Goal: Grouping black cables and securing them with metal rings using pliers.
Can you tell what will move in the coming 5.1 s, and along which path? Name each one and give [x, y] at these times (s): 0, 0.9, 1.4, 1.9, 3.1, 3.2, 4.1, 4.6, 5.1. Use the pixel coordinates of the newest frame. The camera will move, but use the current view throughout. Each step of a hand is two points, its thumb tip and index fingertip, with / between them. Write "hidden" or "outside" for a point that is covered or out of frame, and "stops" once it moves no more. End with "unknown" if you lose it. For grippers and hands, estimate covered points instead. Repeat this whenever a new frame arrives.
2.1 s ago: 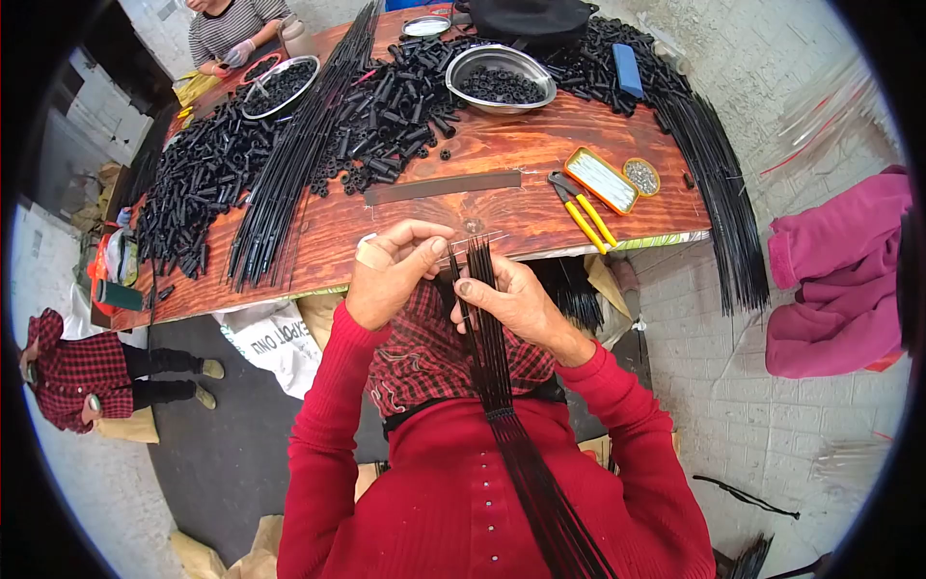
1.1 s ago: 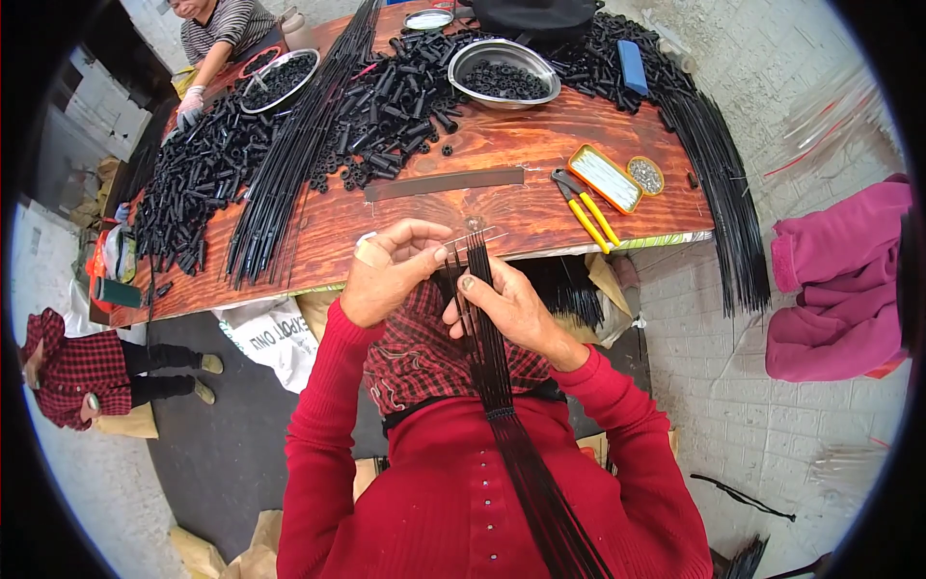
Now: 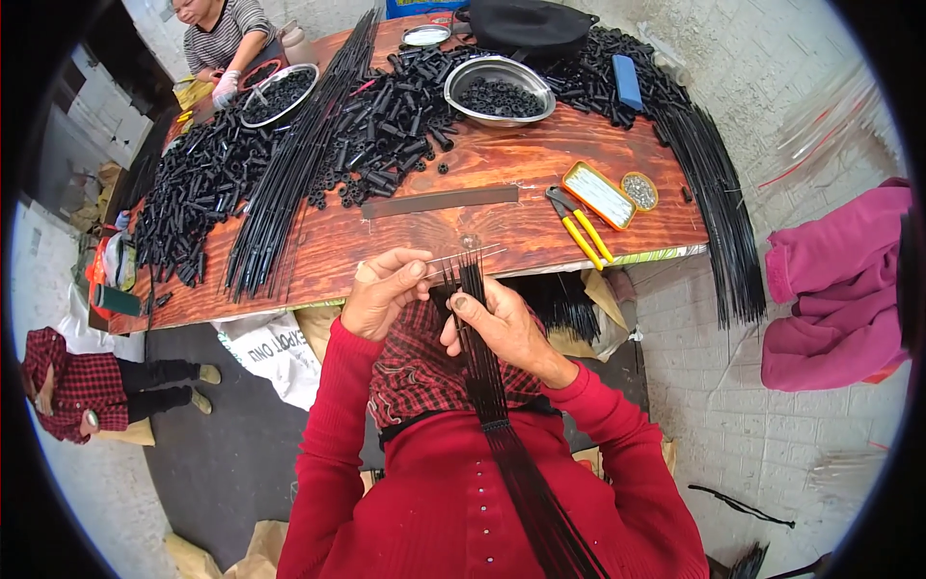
black plastic flanged sleeve: hidden hidden hidden hidden hidden hidden hidden [356, 160] [395, 243]
left hand: [414, 266]/[426, 257] [416, 262]/[430, 255] [356, 189]/[356, 173] [376, 188]/[374, 177] [395, 175]/[387, 167] [391, 170]/[380, 167] [396, 161]/[371, 165] [368, 161]/[359, 155] [410, 239]/[420, 238]
right hand: [458, 298]/[449, 303] [472, 293]/[464, 303] [477, 284]/[471, 296] stops

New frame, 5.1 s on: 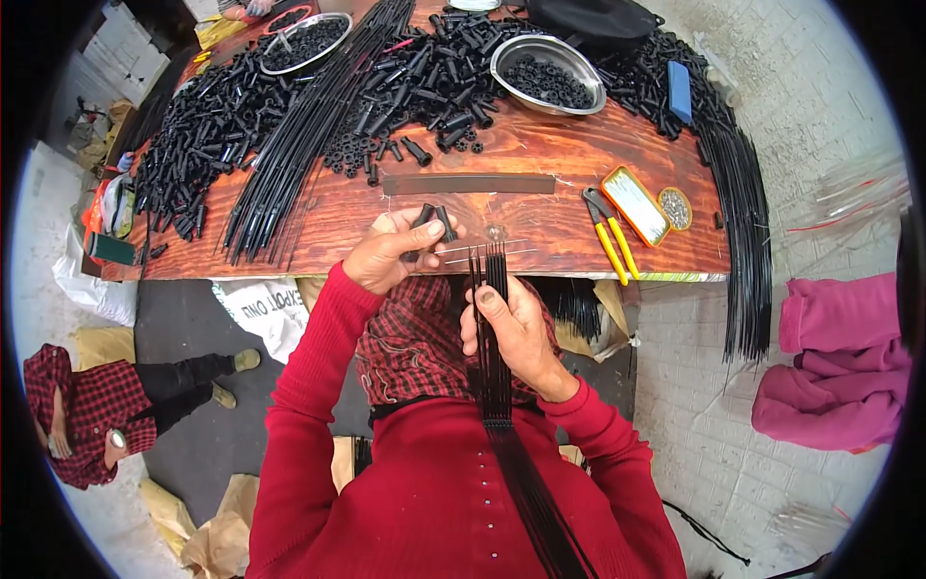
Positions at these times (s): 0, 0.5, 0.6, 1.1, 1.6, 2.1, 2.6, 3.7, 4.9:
black plastic hub with narrow stem: [446, 224] [459, 240] [461, 240] [465, 246] [464, 247] [466, 243] [455, 243] [451, 241] [447, 248]
black plastic flanged sleeve: [420, 227] [434, 239] [435, 239] [438, 246] [436, 247] [431, 255] [423, 255] [417, 249] [413, 251]
left hand: [437, 225]/[447, 225] [452, 241]/[465, 234] [452, 240]/[465, 234] [456, 248]/[468, 239] [453, 251]/[468, 241] [461, 270]/[471, 238] [452, 266]/[457, 235] [445, 261]/[452, 236] [439, 266]/[450, 244]
right hand: [487, 287]/[473, 298] [490, 289]/[476, 298] [492, 290]/[476, 298] [489, 291]/[474, 298] [479, 293]/[467, 296] [478, 288]/[468, 285] [475, 293]/[462, 294] [479, 289]/[454, 289] [481, 286]/[451, 301]

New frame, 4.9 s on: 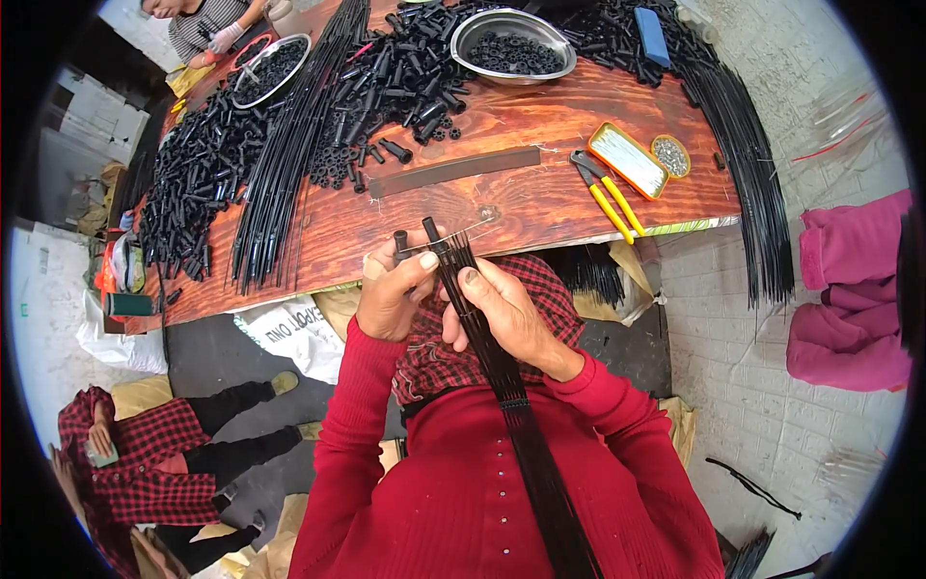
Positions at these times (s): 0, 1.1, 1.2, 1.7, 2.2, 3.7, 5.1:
black plastic hub with narrow stem: [434, 237] [441, 238] [444, 238] [449, 237] [455, 237] [451, 242] [441, 256]
black plastic flanged sleeve: [401, 248] [404, 248] [408, 249] [411, 248] [395, 247] [399, 208] [421, 217]
left hand: [428, 257]/[437, 233] [432, 259]/[442, 237] [435, 258]/[448, 234] [442, 254]/[457, 229] [424, 252]/[429, 244] [393, 208]/[417, 175] [424, 231]/[436, 184]
right hand: [471, 269]/[447, 290] [474, 262]/[439, 262] [471, 257]/[438, 251] [461, 256]/[436, 244] [467, 255]/[446, 257] [463, 261]/[446, 258] [451, 262]/[440, 270]

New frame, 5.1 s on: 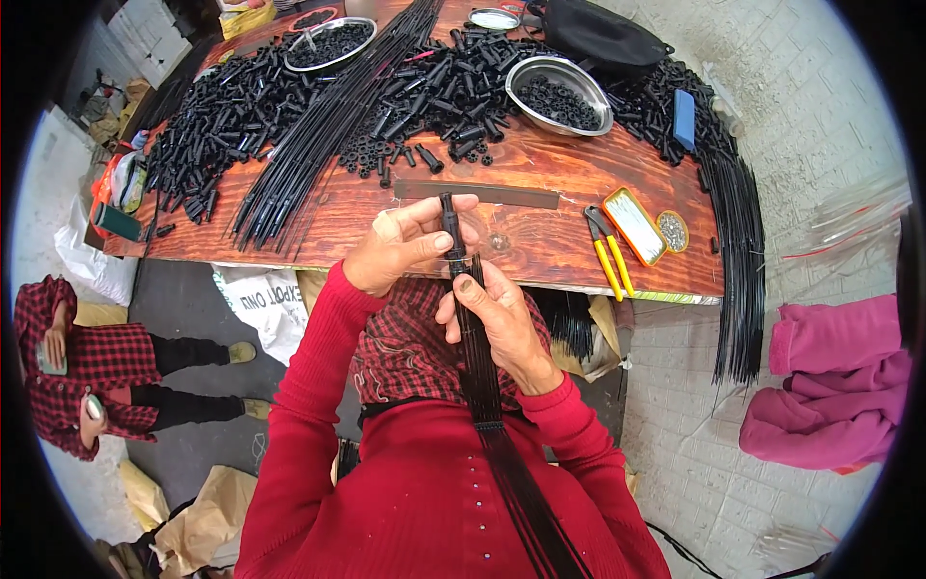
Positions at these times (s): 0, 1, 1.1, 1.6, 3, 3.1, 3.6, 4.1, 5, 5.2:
bundle of thin black rods threaded with wire: [488, 424] [490, 419] [490, 419] [492, 425] [476, 266] [472, 245] [445, 228] [439, 239] [437, 253] [436, 254]
black plastic flanged sleeve: [450, 226] [453, 228] [453, 228] [441, 239] [494, 134] [481, 130] [442, 122] [439, 138] [433, 148] [429, 148]
left hand: [453, 238]/[469, 201] [452, 258]/[465, 210] [451, 261]/[464, 210] [435, 276]/[459, 231] [503, 316]/[440, 201] [482, 248]/[424, 173] [447, 161]/[448, 145] [432, 168]/[439, 149] [428, 175]/[431, 157] [425, 174]/[428, 155]
right hand: [466, 274]/[451, 279] [470, 275]/[451, 273] [469, 276]/[450, 274] [463, 283]/[440, 282] [495, 168]/[487, 162] [481, 165]/[479, 146] [447, 168]/[459, 142] [447, 192]/[462, 163] [455, 199]/[462, 199] [447, 200]/[456, 198]

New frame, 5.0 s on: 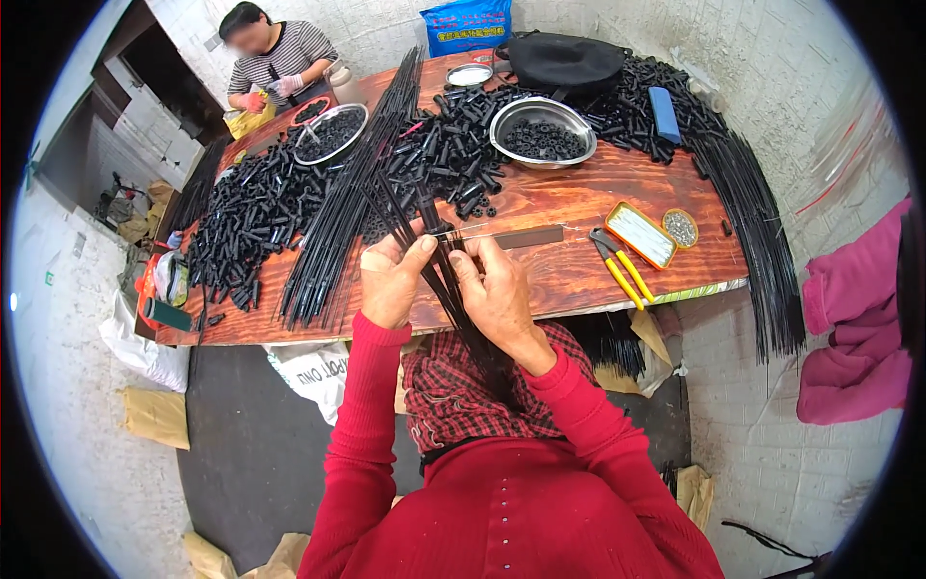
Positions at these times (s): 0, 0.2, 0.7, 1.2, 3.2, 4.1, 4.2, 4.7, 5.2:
black plastic flanged sleeve: [430, 216] [427, 217] [425, 225] [431, 227] [429, 232] [420, 240] stops
left hand: [431, 240]/[431, 223] [429, 239]/[429, 222] [427, 247]/[428, 227] [434, 252]/[437, 227] [432, 254]/[435, 229] [432, 263]/[437, 234] stops
right hand: [459, 255]/[465, 253] [451, 258]/[458, 254] [449, 259]/[460, 260] [454, 268]/[457, 268] [458, 267]/[463, 264] [451, 281]/[456, 278] [450, 277]/[457, 276] [443, 280]/[454, 277] [449, 276]/[451, 282]

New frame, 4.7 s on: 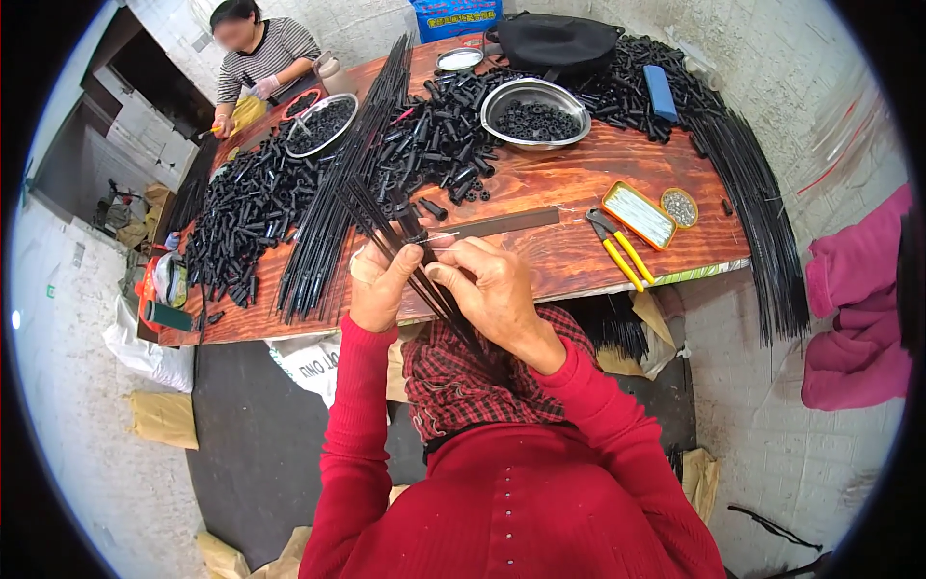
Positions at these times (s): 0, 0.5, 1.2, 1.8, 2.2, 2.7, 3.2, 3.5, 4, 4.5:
right hand: [436, 268]/[448, 263] [443, 263]/[446, 269] [434, 267]/[440, 256] [434, 272]/[440, 266] [438, 266]/[449, 256] [434, 266]/[445, 265] [437, 270]/[454, 267] [451, 243]/[458, 249] [440, 269]/[453, 263] [436, 269]/[446, 261]

